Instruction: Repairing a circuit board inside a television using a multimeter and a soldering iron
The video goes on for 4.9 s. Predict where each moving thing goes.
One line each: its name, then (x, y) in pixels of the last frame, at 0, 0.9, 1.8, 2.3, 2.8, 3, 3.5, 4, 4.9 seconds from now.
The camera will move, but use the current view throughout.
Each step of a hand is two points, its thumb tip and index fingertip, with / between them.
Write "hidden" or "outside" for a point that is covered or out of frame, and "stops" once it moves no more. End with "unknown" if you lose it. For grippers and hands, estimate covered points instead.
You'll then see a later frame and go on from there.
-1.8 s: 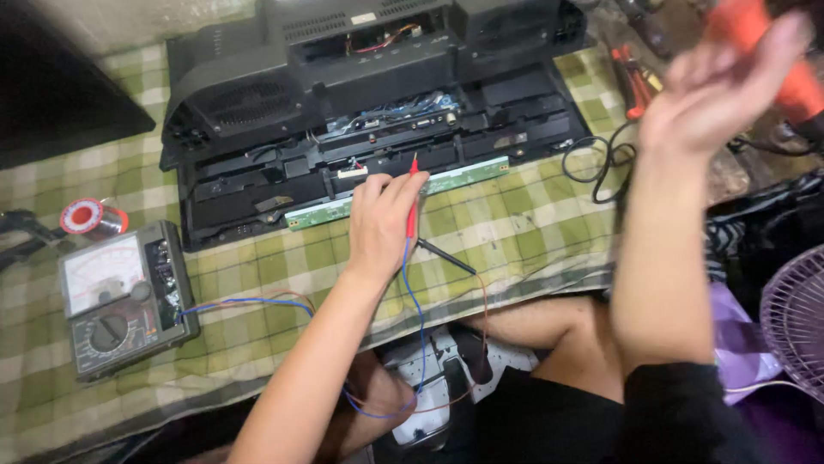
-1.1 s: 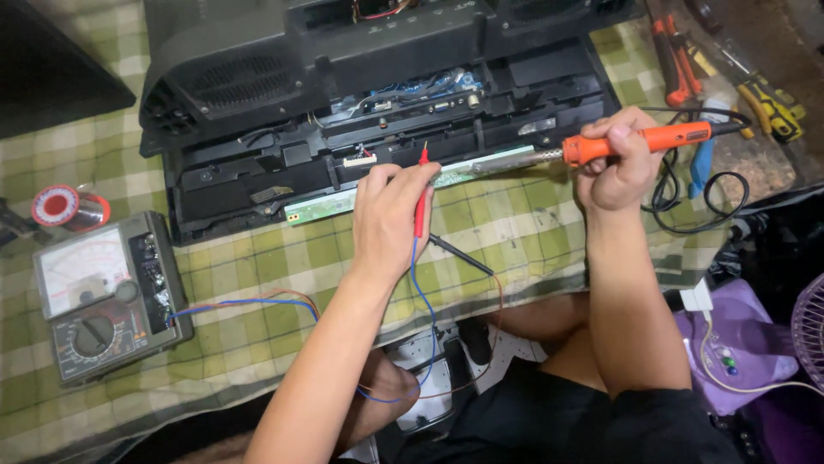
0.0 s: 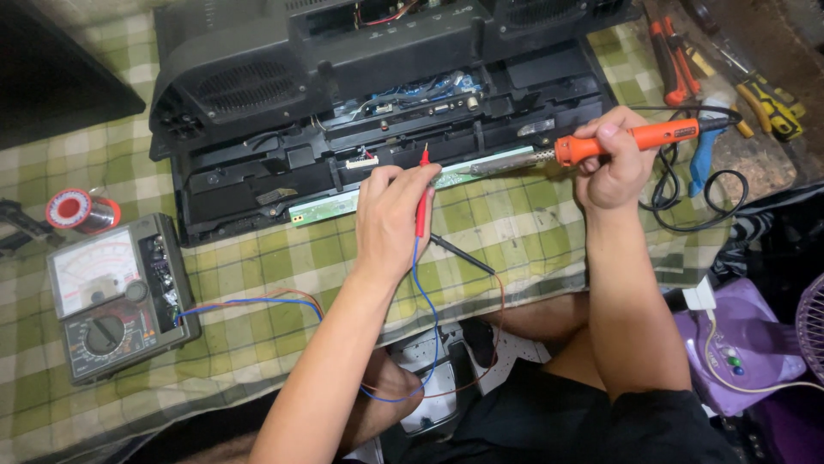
orange-handled soldering iron: (577, 150) outside (575, 133) (575, 136) stops
right hand: (603, 128)/(584, 134) outside (601, 109)/(588, 118) (599, 111)/(588, 121) (606, 112)/(595, 123) (607, 115)/(595, 124) (600, 117)/(588, 126) (607, 119)/(591, 127) (607, 118)/(592, 127)

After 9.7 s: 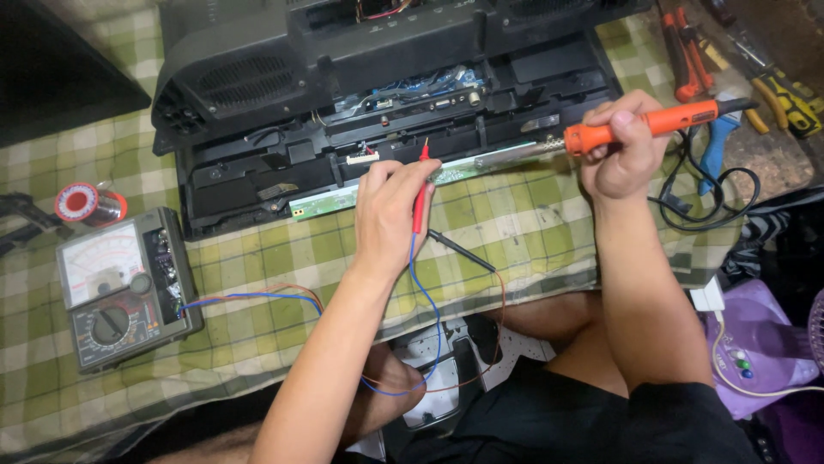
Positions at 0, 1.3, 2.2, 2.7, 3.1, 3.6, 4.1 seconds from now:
orange-handled soldering iron: (587, 137) (582, 138) (582, 139) (587, 134) (589, 134) (639, 118) (725, 39)
red multimeter probe: (420, 192) (420, 194) (421, 194) (420, 194) (416, 192) (380, 188) (363, 182)
left hand: (426, 183)/(437, 166) (427, 184)/(438, 167) (428, 183)/(439, 165) (427, 184)/(438, 165) (427, 183)/(435, 163) (400, 175)/(391, 152) (362, 170)/(361, 143)
right hand: (620, 113)/(602, 121) (611, 114)/(596, 123) (611, 113)/(597, 124) (620, 112)/(602, 121) (622, 110)/(604, 119) (701, 94)/(667, 101) (735, 49)/(754, 33)

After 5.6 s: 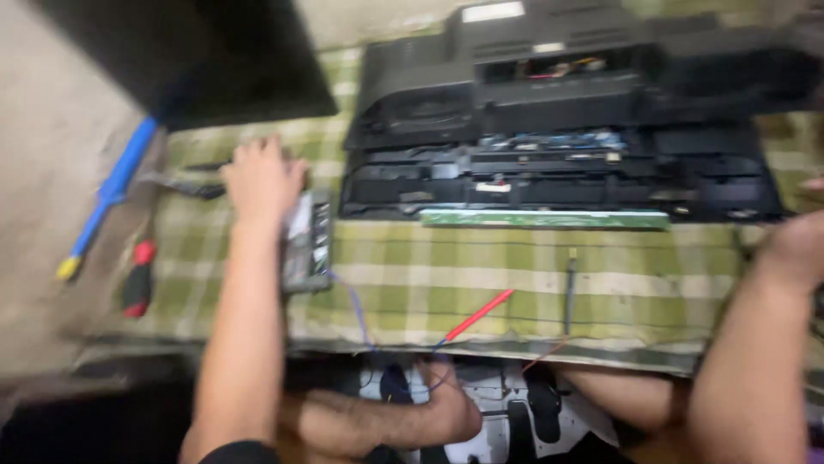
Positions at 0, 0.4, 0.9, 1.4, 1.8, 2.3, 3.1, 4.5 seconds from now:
orange-handled soldering iron: hidden outside (630, 236) (800, 202) (768, 187) (731, 207) (729, 207) (721, 211)
red spool of solder wire: hidden (243, 154) (585, 286) (549, 244) stops
left hand: (305, 163)/(275, 151) (255, 148)/(234, 135) (603, 270)/(601, 273) (564, 236)/(559, 236) (563, 239)/(555, 245) (561, 238)/(553, 245) stops

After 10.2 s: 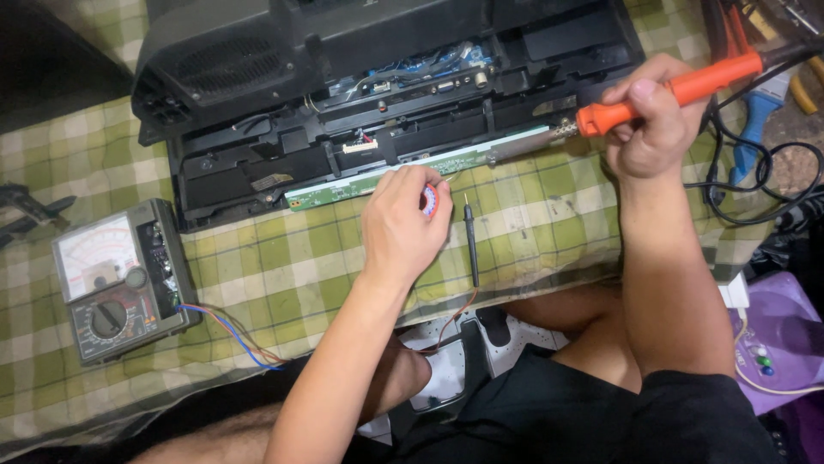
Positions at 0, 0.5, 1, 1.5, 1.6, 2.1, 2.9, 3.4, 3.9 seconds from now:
right hand: (635, 85)/(619, 97) (633, 87)/(617, 100) (633, 85)/(618, 100) (632, 87)/(617, 100) (632, 87)/(617, 100) (633, 87)/(618, 100) (632, 86)/(618, 98) (635, 86)/(620, 99) (663, 82)/(642, 95)

